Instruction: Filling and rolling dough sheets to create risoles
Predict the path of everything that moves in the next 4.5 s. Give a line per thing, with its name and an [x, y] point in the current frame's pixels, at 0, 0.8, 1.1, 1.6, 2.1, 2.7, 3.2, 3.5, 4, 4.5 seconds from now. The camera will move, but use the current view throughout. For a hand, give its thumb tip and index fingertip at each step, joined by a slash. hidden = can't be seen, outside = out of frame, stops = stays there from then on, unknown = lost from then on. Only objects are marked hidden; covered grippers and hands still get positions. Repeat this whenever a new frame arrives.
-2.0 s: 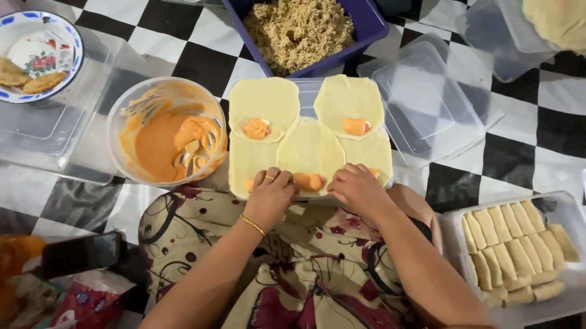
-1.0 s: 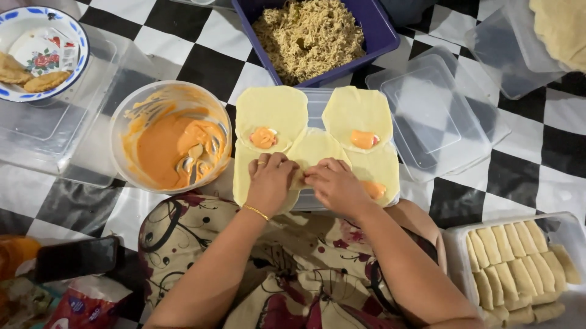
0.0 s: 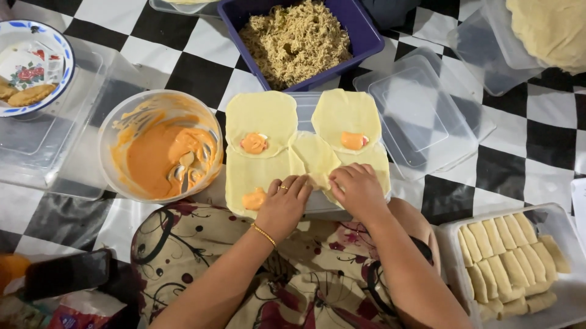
yellow dough sheet with filling: [315, 164] [309, 163] [309, 163] [309, 156] [308, 146] [312, 141] [316, 132] [318, 129] [312, 182] [313, 206]
left hand: [304, 197]/[310, 185] [301, 188]/[302, 175] [301, 189]/[303, 169] [300, 165]/[294, 155] [296, 154]/[296, 142] [300, 149]/[298, 138] [305, 135]/[307, 129] [307, 141]/[309, 122] [271, 154]/[324, 161] [241, 193]/[314, 167]
right hand: [331, 180]/[332, 180] [323, 192]/[320, 177] [319, 187]/[320, 175] [318, 168]/[321, 163] [325, 152]/[321, 146] [328, 148]/[326, 141] [327, 140]/[323, 128] [319, 139]/[321, 119] [329, 191]/[321, 148] [302, 252]/[313, 181]

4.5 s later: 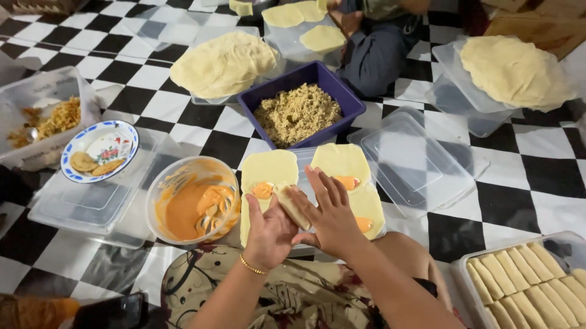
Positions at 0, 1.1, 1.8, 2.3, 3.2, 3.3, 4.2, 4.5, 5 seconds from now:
yellow dough sheet with filling: [295, 207] [555, 312] hidden hidden hidden hidden hidden hidden hidden
yellow dough sheet with filling: [269, 174] [269, 174] [269, 174] [269, 174] [282, 179] [282, 178] [276, 169] [279, 172] [286, 176]
left hand: [243, 200]/[295, 181] [228, 221]/[242, 219] [253, 186]/[255, 180] [251, 209]/[239, 200] [269, 205]/[266, 199] [270, 208]/[266, 201] [263, 185]/[264, 187] [260, 197]/[259, 202] [261, 197]/[261, 197]
right hand: [290, 243]/[291, 186] [542, 311]/[540, 314] [542, 296]/[576, 300] [321, 257]/[319, 242] [297, 204]/[298, 200] [297, 200]/[299, 199] [277, 189]/[270, 186] [275, 194]/[270, 188] [318, 193]/[315, 185]

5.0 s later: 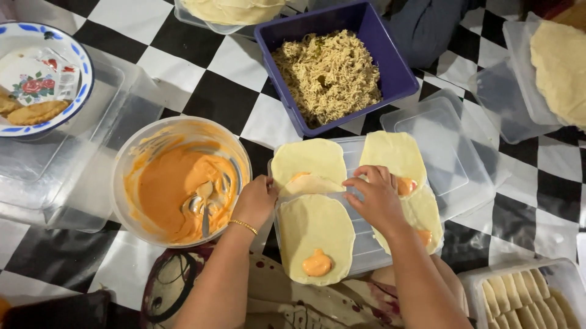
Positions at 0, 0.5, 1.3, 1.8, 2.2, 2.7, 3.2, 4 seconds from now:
yellow dough sheet with filling: [309, 168] [318, 163] [314, 164] [312, 163] [314, 157] [316, 152] [317, 179] [316, 184]
left hand: [273, 190]/[270, 186] [302, 188]/[300, 183] [307, 192]/[306, 179] [303, 184]/[300, 169] [304, 172]/[299, 159] [305, 165]/[303, 156] [303, 194]/[301, 185] [301, 199]/[299, 187]
right hand: [347, 197]/[345, 187] [335, 184]/[333, 182] [317, 193]/[317, 181] [316, 193]/[319, 175] [321, 172]/[323, 171] [328, 166]/[322, 152] [326, 198]/[323, 186] [318, 205]/[320, 188]

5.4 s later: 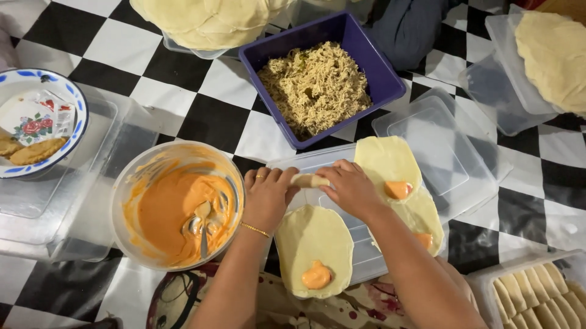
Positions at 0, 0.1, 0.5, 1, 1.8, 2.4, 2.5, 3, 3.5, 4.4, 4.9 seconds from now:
yellow dough sheet with filling: [309, 181] [309, 178] [311, 174] [322, 223] [366, 287] [381, 296] [379, 293] [377, 293] [374, 289] [376, 288] [365, 282]
left hand: [297, 189]/[296, 173] [296, 183]/[293, 173] [307, 185]/[296, 156] [330, 241]/[327, 203] [329, 272]/[369, 253] [350, 276]/[388, 264] [346, 274]/[384, 263] [353, 281]/[386, 258] [352, 279]/[384, 259] [368, 265]/[372, 264] [356, 258]/[359, 264]
right hand: [323, 188]/[319, 175] [323, 183]/[319, 174] [321, 183]/[316, 165] [335, 275]/[336, 207] [384, 312]/[389, 287] [407, 295]/[398, 290] [403, 298]/[393, 289] [397, 291]/[396, 287] [400, 280]/[393, 279] [398, 274]/[390, 271] [380, 275]/[379, 274]

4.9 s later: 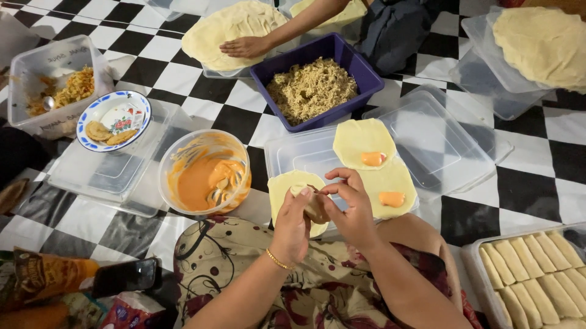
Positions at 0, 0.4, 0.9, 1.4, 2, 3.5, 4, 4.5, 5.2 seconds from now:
yellow dough sheet with filling: [311, 204] [305, 204] [303, 201] [307, 197] [300, 195] [381, 218] outside hidden hidden
left hand: [305, 188]/[309, 193] [287, 184]/[299, 190] [286, 182]/[300, 187] [298, 185]/[305, 185] [292, 180]/[297, 177] [312, 195]/[322, 174] unknown
right hand: [319, 196]/[321, 197] [298, 240]/[295, 184] [301, 245]/[295, 181] [308, 239]/[304, 175] [297, 242]/[297, 178] [377, 223]/[371, 227] [559, 319]/[563, 328] outside [319, 248]/[321, 237]

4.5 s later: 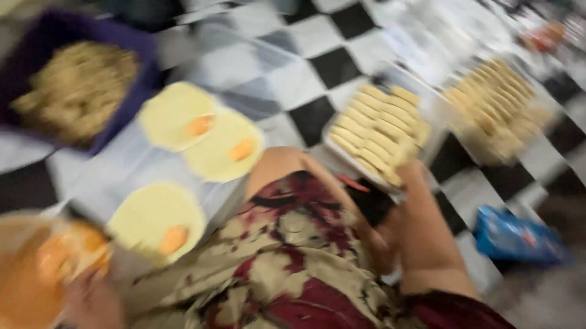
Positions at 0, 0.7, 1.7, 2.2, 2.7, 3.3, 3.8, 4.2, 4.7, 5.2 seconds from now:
yellow dough sheet with filling: [157, 222] [157, 222] [152, 233] [156, 230] [167, 223] [162, 226] [161, 227] [167, 226] [178, 226] [178, 226]
left hand: [111, 290]/[102, 274] [182, 282]/[170, 279] [155, 265]/[148, 257] [156, 279]/[155, 274] [174, 259]/[164, 247] [147, 224]/[139, 235] [146, 226]/[135, 230] [138, 221]/[129, 221] [145, 212]/[138, 215] [140, 209]/[133, 211]
right hand: [406, 171]/[409, 173] [213, 254]/[208, 243] [168, 251]/[162, 252] [167, 268]/[158, 269] [218, 221]/[212, 217] [180, 237]/[177, 235] [179, 242]/[172, 242] [169, 235]/[161, 230] [146, 181]/[141, 183] [143, 186]/[141, 185]

